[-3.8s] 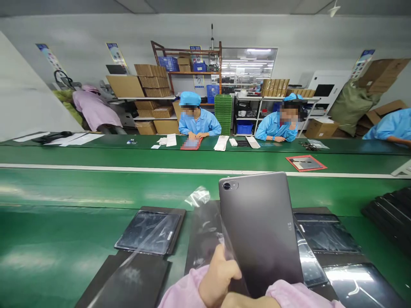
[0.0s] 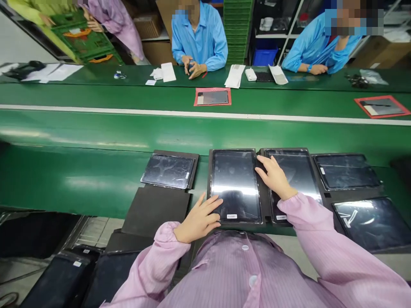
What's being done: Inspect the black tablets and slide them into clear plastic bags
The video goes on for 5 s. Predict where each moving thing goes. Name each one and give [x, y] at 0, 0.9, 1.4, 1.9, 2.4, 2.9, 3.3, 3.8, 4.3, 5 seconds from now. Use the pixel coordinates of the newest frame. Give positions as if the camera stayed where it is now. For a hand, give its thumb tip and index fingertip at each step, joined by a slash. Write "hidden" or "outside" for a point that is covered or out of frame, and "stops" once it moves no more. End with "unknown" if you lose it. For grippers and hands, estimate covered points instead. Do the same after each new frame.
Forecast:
black tablet in clear film: [293, 183] [293, 183] [293, 183] [293, 183] [293, 183] [291, 187] [299, 179] [287, 186] [289, 186] [279, 189]
left hand: [217, 221]/[219, 223] [212, 222]/[214, 222] [223, 210]/[227, 209] [259, 167]/[252, 154] [284, 223]/[281, 209] [276, 197]/[282, 195] [271, 195]/[275, 199] [256, 171]/[268, 164] [258, 190]/[270, 196] [234, 191]/[240, 183]
right hand: [256, 167]/[252, 158] [245, 175]/[245, 165] [264, 200]/[255, 193] [324, 199]/[318, 187] [326, 184]/[319, 175] [294, 151]/[293, 152] [363, 205]/[345, 209] [310, 189]/[303, 193] [326, 161]/[315, 172] [298, 176]/[294, 171]

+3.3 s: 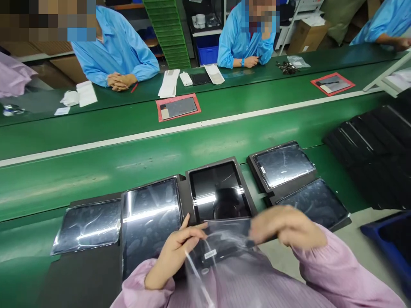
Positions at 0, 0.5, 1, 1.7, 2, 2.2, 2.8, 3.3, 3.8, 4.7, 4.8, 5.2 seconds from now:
black tablet in clear film: [152, 228] [152, 228] [152, 228] [152, 228] [162, 247] [163, 247] [135, 234] outside outside [182, 255] [181, 256] [174, 260]
black tablet in clear film: [220, 205] [223, 208] [224, 207] [188, 237] [161, 234] [160, 235] [139, 260] outside outside [174, 256] [174, 257] [168, 261]
left hand: [197, 232]/[205, 234] [185, 202]/[201, 187] [188, 227]/[206, 226] [146, 249]/[152, 234] [131, 245]/[132, 221] [126, 248]/[127, 222] [77, 292]/[103, 262] unknown
right hand: [265, 237]/[251, 246] [242, 207]/[237, 213] [248, 173]/[246, 184] [192, 223]/[204, 204] [172, 215]/[178, 220] [166, 211]/[175, 216] [161, 281]/[181, 242] unknown

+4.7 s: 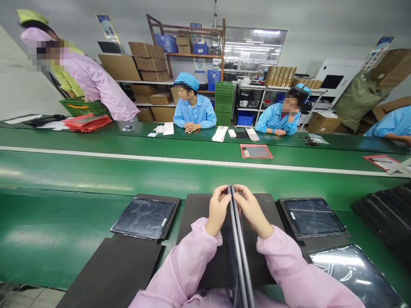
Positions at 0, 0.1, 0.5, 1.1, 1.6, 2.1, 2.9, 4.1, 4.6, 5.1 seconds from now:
black tablet in clear film: [241, 244] [242, 244] [240, 242] [239, 243] [239, 241] [238, 242] [257, 255] [252, 240] [259, 243] [252, 248]
black tablet in clear film: [235, 244] [235, 244] [234, 243] [233, 244] [233, 243] [233, 245] [248, 255] [244, 239] [250, 243] [245, 248]
left hand: [228, 194]/[228, 188] [229, 194]/[229, 189] [229, 195]/[227, 189] [228, 195]/[227, 189] [230, 200]/[227, 189] [231, 203]/[227, 188] [236, 209]/[234, 189] [238, 214]/[236, 195] [243, 230]/[241, 205] [242, 211]/[242, 203]
right hand: [233, 196]/[232, 191] [232, 193]/[230, 187] [231, 195]/[229, 189] [230, 195]/[228, 189] [231, 202]/[229, 189] [230, 204]/[228, 188] [255, 207]/[248, 186] [250, 224]/[243, 201] [255, 246]/[253, 219] [248, 226]/[231, 220]

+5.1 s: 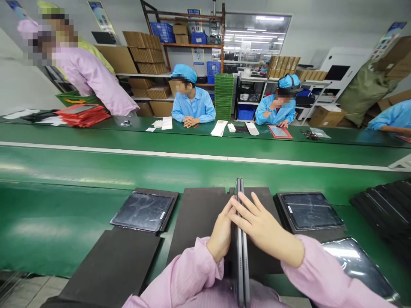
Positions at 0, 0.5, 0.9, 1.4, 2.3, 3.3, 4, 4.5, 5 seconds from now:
black tablet in clear film: [245, 241] [233, 210] [234, 232] [241, 231] [270, 208] [278, 247] [278, 247] [258, 225] [268, 237]
black tablet in clear film: [239, 241] [232, 211] [232, 229] [240, 230] [185, 222] [240, 221] [214, 227] [203, 230] [205, 219]
left hand: [236, 205]/[238, 198] [210, 218]/[216, 214] [225, 255]/[224, 233] [228, 267]/[227, 245] [177, 245]/[175, 234] [221, 253]/[221, 241] [206, 241]/[208, 213] [185, 236]/[177, 221] unknown
right hand: [242, 220]/[225, 214] [259, 208]/[260, 203] [265, 208]/[275, 224] outside [265, 221]/[261, 201] [224, 272]/[236, 296] [222, 208]/[223, 197] [263, 211]/[266, 206] [289, 236]/[285, 222]

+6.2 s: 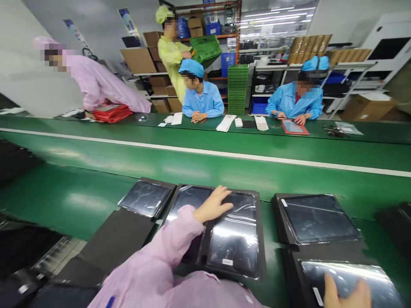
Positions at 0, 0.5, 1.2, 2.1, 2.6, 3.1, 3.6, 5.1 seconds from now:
left hand: [230, 206]/[231, 193] [158, 264]/[171, 245] [153, 205]/[153, 209] [163, 250]/[170, 251] [216, 240]/[219, 222] [218, 254]/[223, 257] [212, 233]/[218, 218] [205, 254]/[214, 267]
right hand: [326, 267]/[356, 267] [212, 219]/[212, 211] [222, 217]/[222, 209] [184, 242]/[180, 240] [255, 262]/[264, 251] [257, 210]/[254, 202] [236, 237]/[234, 245] [246, 220]/[252, 225]

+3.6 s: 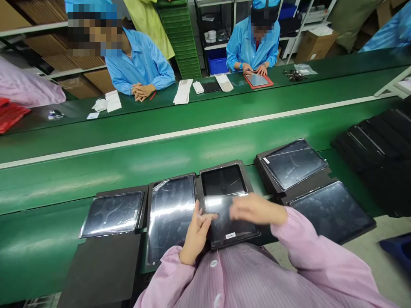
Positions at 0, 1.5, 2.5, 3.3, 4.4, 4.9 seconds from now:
black tablet in clear film: [171, 218] [171, 218] [165, 237] [133, 287] [190, 235] [176, 240]
black tablet in clear film: [228, 203] [229, 205] [159, 230] outside [175, 242] [161, 245]
left hand: [207, 217]/[207, 200] [206, 237]/[219, 243] [146, 227]/[147, 210] outside/[101, 293] [177, 188]/[175, 173] [165, 186]/[165, 177]
right hand: [231, 213]/[232, 220] [236, 191]/[243, 193] [168, 214]/[176, 208] [174, 294]/[174, 267] [179, 222]/[182, 215] [170, 184]/[169, 176]

